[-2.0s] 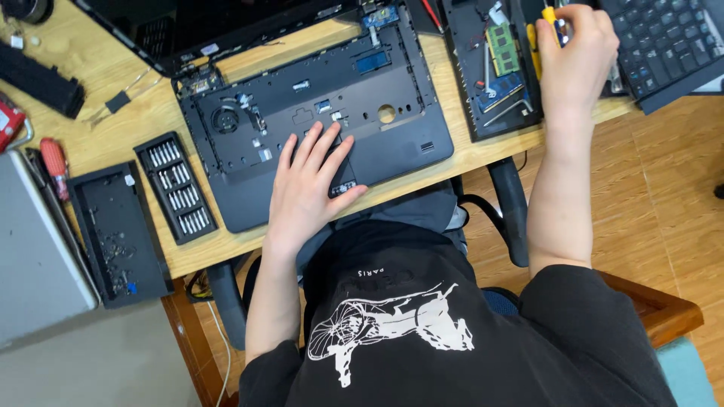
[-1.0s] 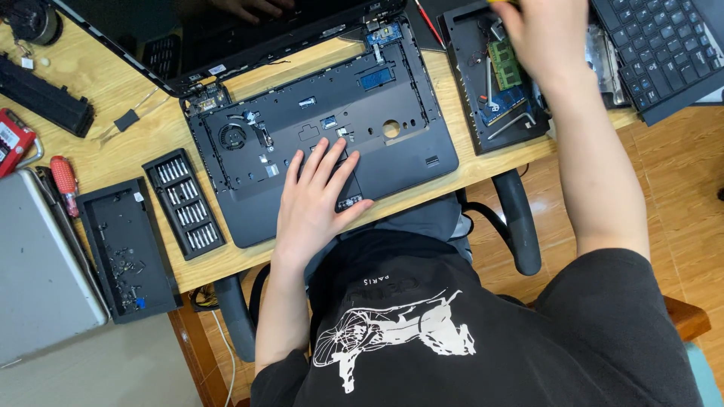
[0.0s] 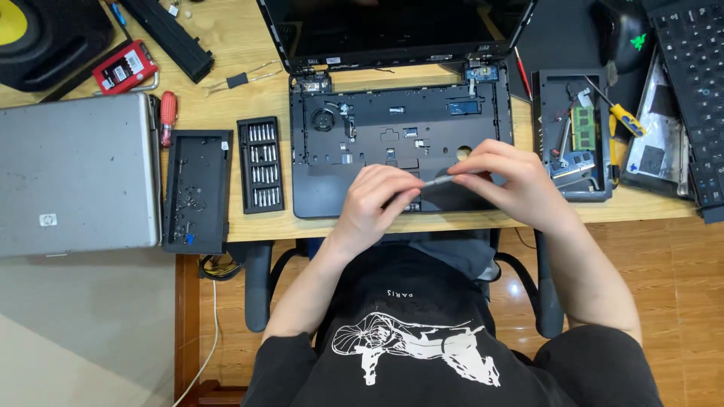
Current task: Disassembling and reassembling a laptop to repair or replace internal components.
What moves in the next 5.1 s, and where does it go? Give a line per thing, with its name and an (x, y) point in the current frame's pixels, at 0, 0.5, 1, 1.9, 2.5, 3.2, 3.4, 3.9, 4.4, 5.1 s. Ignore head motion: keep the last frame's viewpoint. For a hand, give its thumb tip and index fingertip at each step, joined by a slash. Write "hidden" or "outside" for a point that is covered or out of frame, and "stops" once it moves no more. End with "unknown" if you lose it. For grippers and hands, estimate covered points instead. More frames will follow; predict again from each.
silver precision screwdriver: (446, 179) (474, 167) (490, 127) (436, 113) (436, 118) (434, 109) (434, 105) (431, 104) (431, 105) (425, 106)
left hand: (419, 194)/(416, 182) (416, 191)/(410, 176) (407, 181)/(404, 168) (408, 180)/(405, 166) (408, 181)/(406, 165) (438, 125)/(430, 105) (424, 142)/(422, 89) (420, 141)/(416, 91) (421, 142)/(417, 92) (421, 138)/(422, 104)
right hand: (460, 182)/(454, 170) (482, 173)/(476, 161) (474, 128)/(478, 123) (438, 103)/(442, 97) (434, 110)/(457, 100) (427, 104)/(431, 91) (434, 106)/(436, 87) (433, 101)/(431, 84) (431, 108)/(429, 84) (428, 101)/(432, 90)

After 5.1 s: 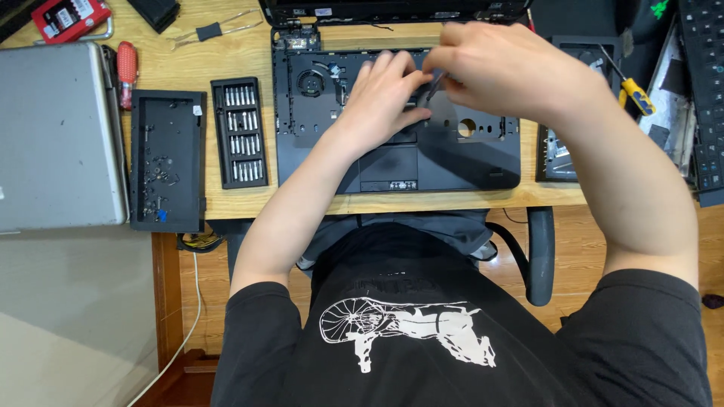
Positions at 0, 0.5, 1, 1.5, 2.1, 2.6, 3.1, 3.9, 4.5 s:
silver precision screwdriver: (436, 83) (440, 87) (485, 109) (483, 102) (487, 92) (423, 90) (370, 87) (373, 105) (347, 100)
left hand: (425, 117)/(428, 79) (431, 109)/(431, 88) (424, 93)/(422, 87) (418, 79)/(403, 72) (147, 186)/(135, 182) (346, 165)/(338, 143) (361, 139)/(357, 118) (366, 148)/(358, 147) (336, 133)/(333, 154)
right hand: (440, 77)/(444, 64) (443, 80)/(454, 72) (494, 114)/(489, 105) (497, 108)/(492, 102) (506, 102)/(497, 98) (406, 90)/(406, 83) (381, 81)/(379, 74) (381, 103)/(383, 92) (355, 98)/(361, 90)

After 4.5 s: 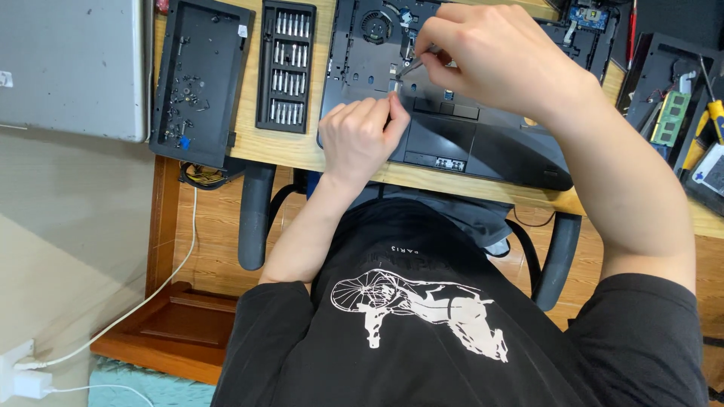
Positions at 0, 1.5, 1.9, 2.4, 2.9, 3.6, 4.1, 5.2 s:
silver precision screwdriver: (420, 61) hidden hidden hidden hidden hidden (393, 70) (565, 127)
left hand: (395, 96)/(385, 119) (385, 69)/(388, 43) (403, 70)/(389, 57) (396, 77)/(388, 57) (397, 77)/(381, 57) (368, 51)/(372, 30) (371, 65)/(377, 44) (376, 76)/(376, 65)
right hand: (430, 61)/(439, 53) (388, 55)/(402, 39) (403, 53)/(404, 31) (381, 71)/(398, 47) (399, 68)/(399, 37) (391, 65)/(389, 29) (396, 60)/(404, 41) (582, 130)/(573, 132)

